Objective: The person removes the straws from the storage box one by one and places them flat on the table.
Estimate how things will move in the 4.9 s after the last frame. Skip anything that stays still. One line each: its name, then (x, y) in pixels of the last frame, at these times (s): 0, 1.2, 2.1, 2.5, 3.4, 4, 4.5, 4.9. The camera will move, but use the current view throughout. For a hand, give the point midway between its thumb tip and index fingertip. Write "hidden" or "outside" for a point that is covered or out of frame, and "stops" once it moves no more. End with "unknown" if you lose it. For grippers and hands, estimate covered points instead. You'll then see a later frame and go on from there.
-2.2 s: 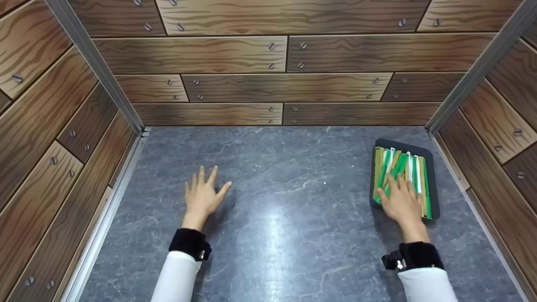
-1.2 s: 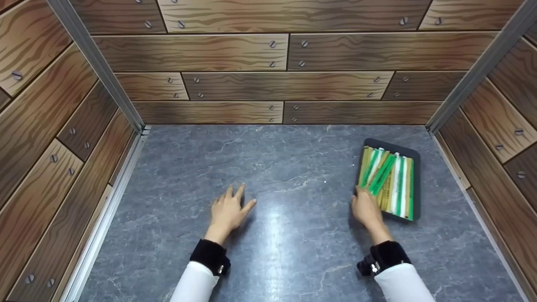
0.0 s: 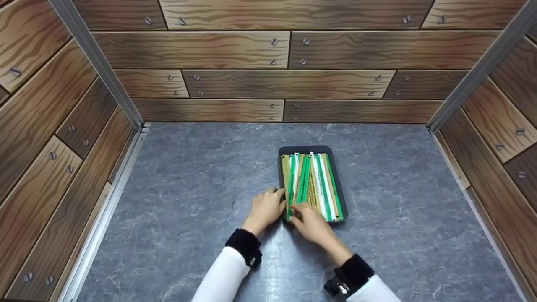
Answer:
dark storage tray: (312, 185) (292, 205) (291, 197) stops
white wrapped straw: hidden (301, 207) (302, 197) (309, 195) (375, 188) (381, 187) stops
left hand: (293, 196) (270, 204) (270, 195) stops
right hand: (298, 213) (310, 214) (311, 208) (322, 201) (382, 195) (361, 191) (308, 207) (300, 211)

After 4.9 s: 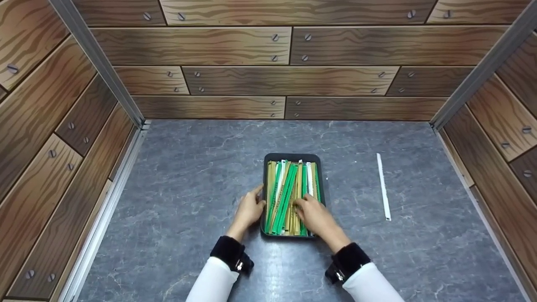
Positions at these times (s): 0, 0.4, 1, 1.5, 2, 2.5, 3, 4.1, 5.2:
gold wrapped straw: (299, 195) (302, 196) (308, 194) (353, 192) (374, 191) stops
green wrapped straw: hidden hidden hidden (286, 198) (286, 198) (286, 198) (286, 198) (289, 199) (305, 191)
right hand: (301, 210) (306, 209) (318, 203) (360, 198) (379, 196) (380, 194) (377, 189) (291, 213) (311, 199)

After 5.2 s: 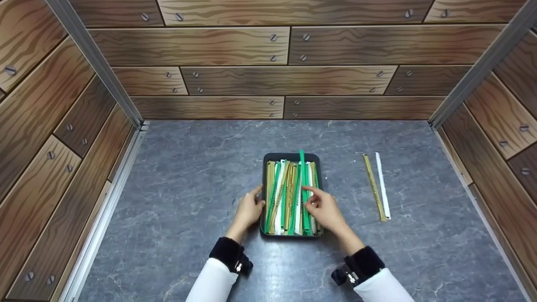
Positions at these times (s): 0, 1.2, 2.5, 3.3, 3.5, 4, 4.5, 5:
green wrapped straw: (305, 190) (365, 187) stops
white wrapped straw: (311, 197) (311, 197) (311, 197) (303, 196) (304, 196) (304, 195) (309, 186) (352, 180)
right hand: (311, 198) (372, 195) (323, 195) (308, 205) (311, 203) (307, 208) (315, 199) (357, 193)

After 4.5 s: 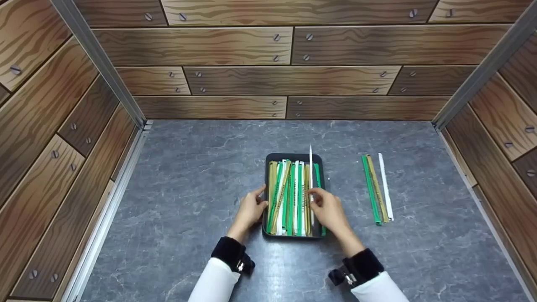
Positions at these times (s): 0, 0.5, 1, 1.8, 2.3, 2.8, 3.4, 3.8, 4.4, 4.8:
white wrapped straw: (311, 186) (355, 180) (396, 185) (389, 189) stops
white wrapped straw: hidden (300, 197) (300, 197) (300, 197) (300, 197) (300, 197) (306, 197) (313, 196) (357, 190) (364, 191)
right hand: (317, 200) (360, 194) (403, 197) (396, 198) (345, 197) (306, 205) (313, 202) (318, 197) (363, 190) (369, 192)

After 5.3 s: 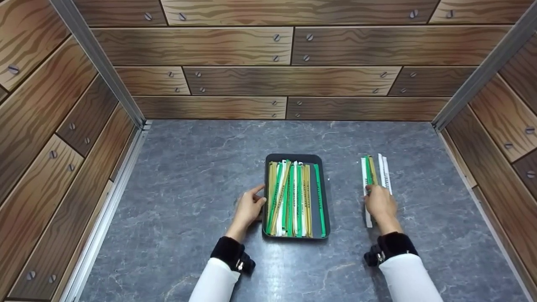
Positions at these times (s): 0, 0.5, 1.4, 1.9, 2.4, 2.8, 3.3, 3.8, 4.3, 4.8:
white wrapped straw: hidden hidden hidden hidden hidden hidden (305, 197) (307, 196) (332, 190) (380, 184)
right hand: (371, 193) (368, 188) (307, 200) (304, 203) (308, 204) (310, 204) (311, 201) (309, 202) (337, 194) (384, 187)

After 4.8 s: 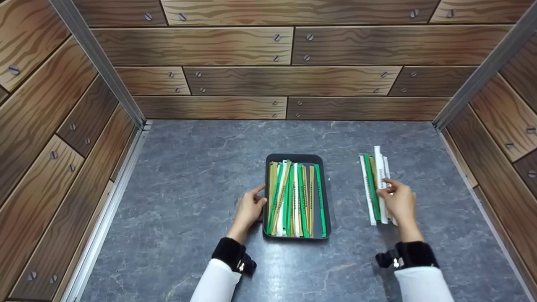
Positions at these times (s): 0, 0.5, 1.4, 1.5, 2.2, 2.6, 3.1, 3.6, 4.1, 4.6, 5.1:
white wrapped straw: (381, 185) (391, 188) (394, 186) (395, 191) stops
gold wrapped straw: (311, 200) (311, 200) (311, 200) (311, 200) (311, 200) (310, 195) (307, 196) (307, 199) (330, 196) (355, 200) (359, 191)
right hand: (385, 187) (396, 189) (388, 186) (381, 184) (310, 200) (312, 205) (310, 205) (311, 202) (338, 195) (361, 198) (364, 192)

